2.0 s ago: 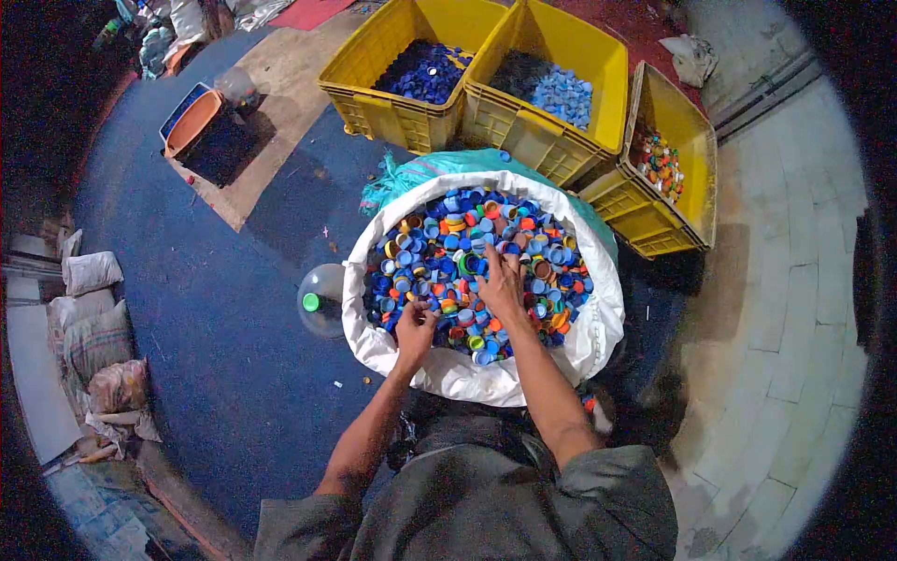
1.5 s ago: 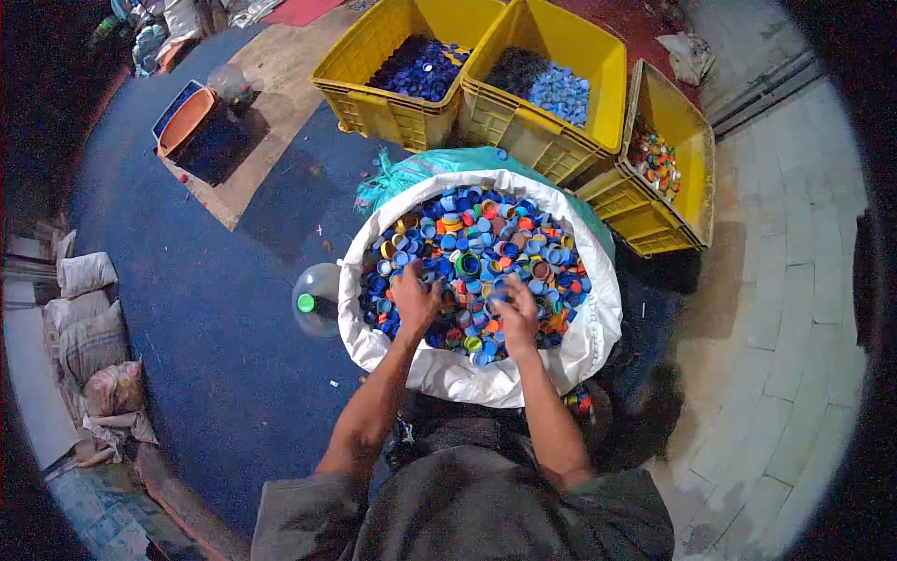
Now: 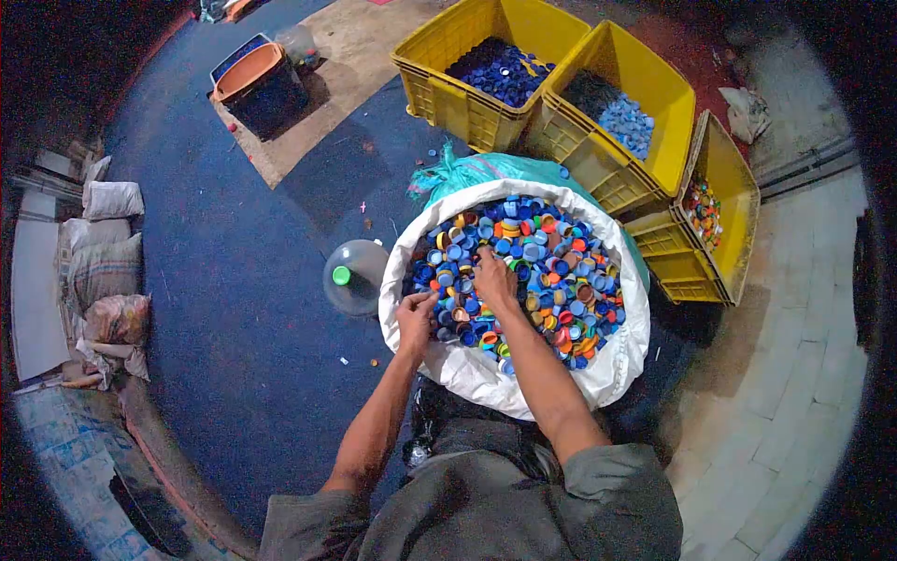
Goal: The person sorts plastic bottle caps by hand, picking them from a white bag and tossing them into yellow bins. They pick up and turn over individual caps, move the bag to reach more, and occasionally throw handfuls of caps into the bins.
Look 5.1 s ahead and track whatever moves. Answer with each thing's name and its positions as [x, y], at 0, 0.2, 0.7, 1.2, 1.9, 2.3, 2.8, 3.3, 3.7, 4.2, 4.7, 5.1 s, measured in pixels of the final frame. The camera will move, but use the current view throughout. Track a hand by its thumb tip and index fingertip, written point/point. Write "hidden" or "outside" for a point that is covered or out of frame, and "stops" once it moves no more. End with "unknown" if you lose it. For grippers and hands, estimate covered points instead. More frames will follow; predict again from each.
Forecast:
large green bottle cap: [520, 269] [520, 269] [520, 269] [520, 269] [520, 269] [520, 269] [520, 269] [516, 270] [522, 275] [541, 298] [573, 353] [564, 386]
handful of dark blue caps: [425, 297] [433, 289] [438, 276] [442, 262] hidden hidden hidden hidden hidden hidden hidden hidden
left hand: [435, 296]/[428, 296] [448, 289]/[433, 275] [455, 279]/[448, 253] [453, 261]/[458, 261] [464, 81]/[485, 91] [433, 184]/[450, 185] [459, 292]/[462, 295] [450, 303]/[454, 303] [452, 301]/[453, 299] [469, 312]/[462, 305] [501, 315]/[474, 303] [501, 314]/[480, 300]
right hand: [478, 270]/[484, 253] [480, 277]/[489, 260] [519, 319]/[518, 309] [528, 323]/[521, 310] [593, 133]/[577, 134] [586, 229]/[572, 217] [536, 308]/[544, 298] [510, 276]/[522, 261] [522, 276]/[534, 269] [556, 304]/[559, 303] [584, 343]/[578, 332] [573, 366]/[568, 367]

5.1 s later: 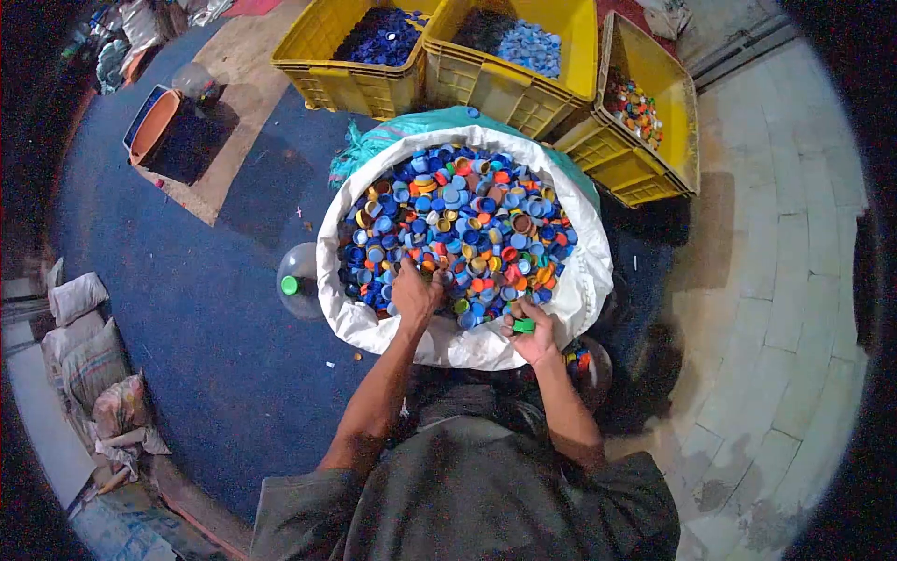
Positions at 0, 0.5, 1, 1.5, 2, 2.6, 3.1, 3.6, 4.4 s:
large green bottle cap: [524, 325] [522, 321] [520, 317] [518, 314] [503, 321] [498, 314] [506, 294] [550, 282] hidden
yellow-green bottle cap: [461, 306] [461, 306] [467, 299] hidden hidden hidden [505, 270] hidden hidden
small lime green bottle cap: hidden [388, 298] hidden hidden hidden hidden [439, 265] hidden hidden
left hand: [438, 271]/[412, 265] [380, 280]/[388, 282] [417, 294]/[410, 299] [444, 316]/[446, 287] [457, 322]/[445, 285] [449, 266]/[433, 245] [424, 237]/[445, 238] [494, 235]/[505, 238] [373, 180]/[369, 179]
right hand: [527, 302]/[523, 305] [461, 317]/[477, 300] [460, 306]/[476, 292] [520, 288]/[520, 287] [501, 299]/[505, 291] [495, 286]/[497, 280] [516, 274]/[499, 263] [564, 286]/[554, 265] [603, 278]/[626, 269]

